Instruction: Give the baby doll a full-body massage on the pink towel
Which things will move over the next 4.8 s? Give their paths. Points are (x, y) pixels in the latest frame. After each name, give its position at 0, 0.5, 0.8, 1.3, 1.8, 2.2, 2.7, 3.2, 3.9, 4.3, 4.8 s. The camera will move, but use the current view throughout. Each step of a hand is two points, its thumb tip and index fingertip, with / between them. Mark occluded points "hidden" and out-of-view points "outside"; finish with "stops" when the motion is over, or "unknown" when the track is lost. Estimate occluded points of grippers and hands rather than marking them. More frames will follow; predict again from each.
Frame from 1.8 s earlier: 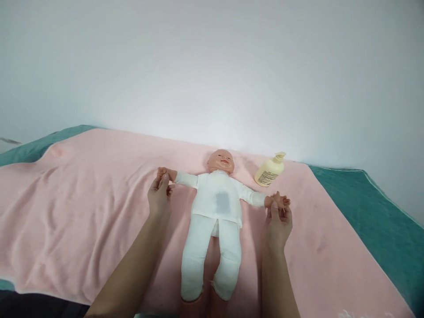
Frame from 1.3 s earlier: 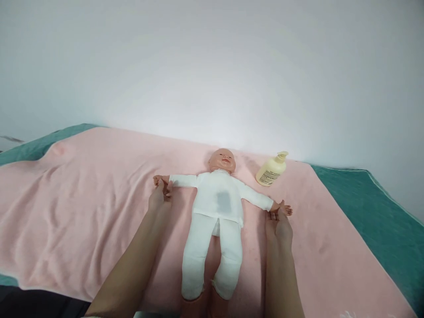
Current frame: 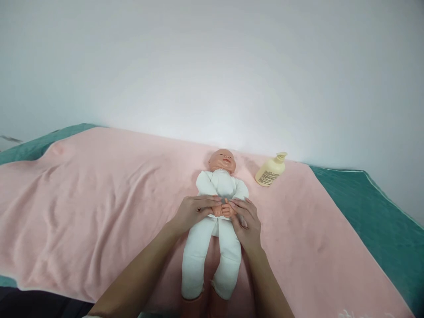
left hand: (212, 207)/(221, 204) (166, 174)/(167, 175) (163, 179)/(164, 181) (179, 176)/(177, 172) (213, 207)/(222, 203) (213, 207)/(222, 205) (169, 174)/(169, 176) (164, 174)/(166, 182) (211, 202)/(217, 199) (215, 207)/(223, 204) (180, 177)/(175, 169)
right hand: (232, 212)/(229, 204) (278, 202)/(280, 197) (279, 204)/(280, 200) (274, 202)/(282, 196) (233, 211)/(233, 202) (232, 211)/(229, 205) (275, 201)/(281, 196) (277, 204)/(280, 200) (238, 210)/(241, 200) (231, 212)/(228, 204) (268, 202)/(277, 196)

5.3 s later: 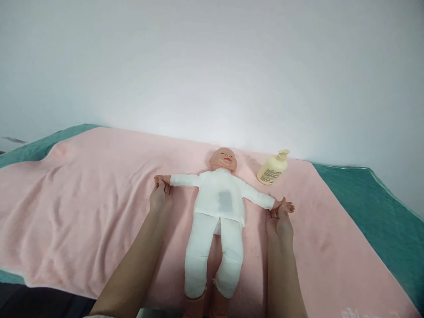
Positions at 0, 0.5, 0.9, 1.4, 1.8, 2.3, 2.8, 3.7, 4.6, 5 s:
left hand: (162, 180)/(163, 177) (198, 185)/(193, 177) (214, 202)/(223, 198) (209, 197)/(213, 190) (163, 176)/(165, 174) (166, 175)/(166, 173) (210, 198)/(216, 192) (193, 182)/(190, 174) (173, 166)/(175, 164) (196, 151)/(200, 159)
right hand: (281, 202)/(282, 197) (262, 201)/(275, 191) (236, 209)/(234, 199) (243, 206)/(247, 194) (277, 200)/(282, 194) (279, 202)/(284, 197) (246, 205)/(253, 193) (257, 202)/(267, 193) (279, 191)/(276, 185) (258, 164)/(252, 164)

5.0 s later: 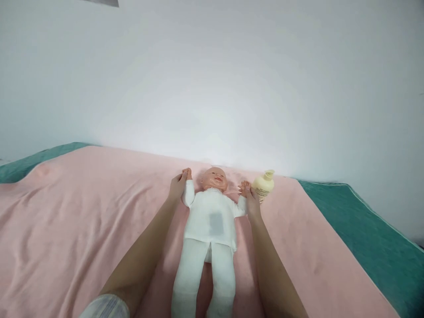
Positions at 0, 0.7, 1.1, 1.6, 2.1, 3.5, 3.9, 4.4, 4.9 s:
left hand: (187, 171)/(190, 178) (192, 174)/(192, 173) (182, 189)/(177, 177) (164, 242)/(166, 226) (171, 219)/(166, 204) (193, 177)/(191, 173) (178, 201)/(172, 188) (172, 238)/(171, 227) (170, 220)/(165, 204)
right hand: (246, 183)/(241, 183) (239, 183)/(237, 181) (246, 205)/(250, 194) (238, 255)/(244, 234) (253, 231)/(255, 219) (237, 185)/(238, 180) (244, 211)/(247, 200) (239, 252)/(241, 235) (252, 234)/(255, 222)

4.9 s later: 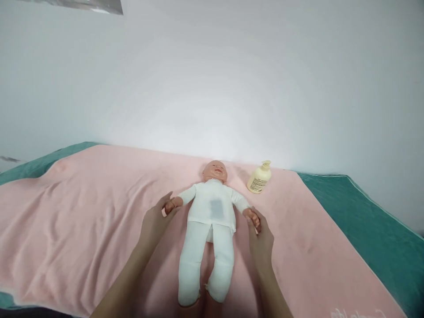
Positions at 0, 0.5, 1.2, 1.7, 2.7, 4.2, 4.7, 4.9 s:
left hand: (176, 206)/(171, 193) (193, 164)/(190, 166) (195, 167)/(196, 174) (185, 184)/(179, 175) (172, 202)/(164, 188) (193, 166)/(190, 166) (170, 209)/(166, 197) (170, 223)/(169, 211)
right hand: (250, 216)/(252, 208) (242, 172)/(241, 170) (237, 170)/(236, 171) (242, 188)/(246, 180) (254, 206)/(255, 202) (239, 172)/(238, 172) (249, 222)/(249, 209) (249, 235)/(252, 217)

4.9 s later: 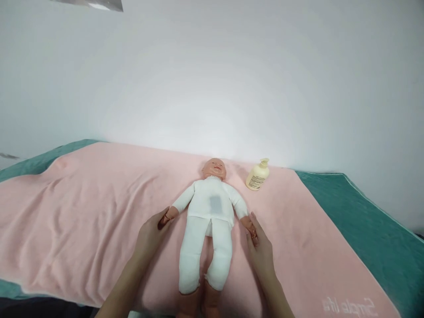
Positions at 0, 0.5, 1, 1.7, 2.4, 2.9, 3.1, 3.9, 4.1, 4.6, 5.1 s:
left hand: (171, 219)/(170, 208) (160, 188)/(159, 184) stops
right hand: (247, 230)/(251, 213) (261, 211)/(260, 203) (261, 197)/(258, 200) (262, 197)/(263, 196) (264, 196)/(264, 195) (264, 194)/(264, 200) (266, 194)/(264, 200) (263, 195)/(264, 199) (265, 194)/(264, 200) (263, 196)/(264, 195) (264, 194)/(264, 200)

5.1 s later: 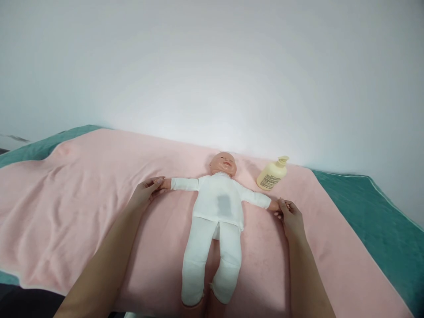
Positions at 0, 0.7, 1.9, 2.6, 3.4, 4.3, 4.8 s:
left hand: (162, 180)/(164, 178) (164, 183)/(164, 176) (164, 184)/(164, 178) (160, 180)/(164, 176) (159, 212)/(154, 202) outside/(178, 306) (186, 269)/(190, 246)
right hand: (279, 197)/(278, 202) (278, 198)/(278, 197) (276, 199)/(277, 199) (280, 198)/(277, 198) (279, 199)/(277, 201) (280, 199)/(280, 198) (262, 198)/(268, 188)

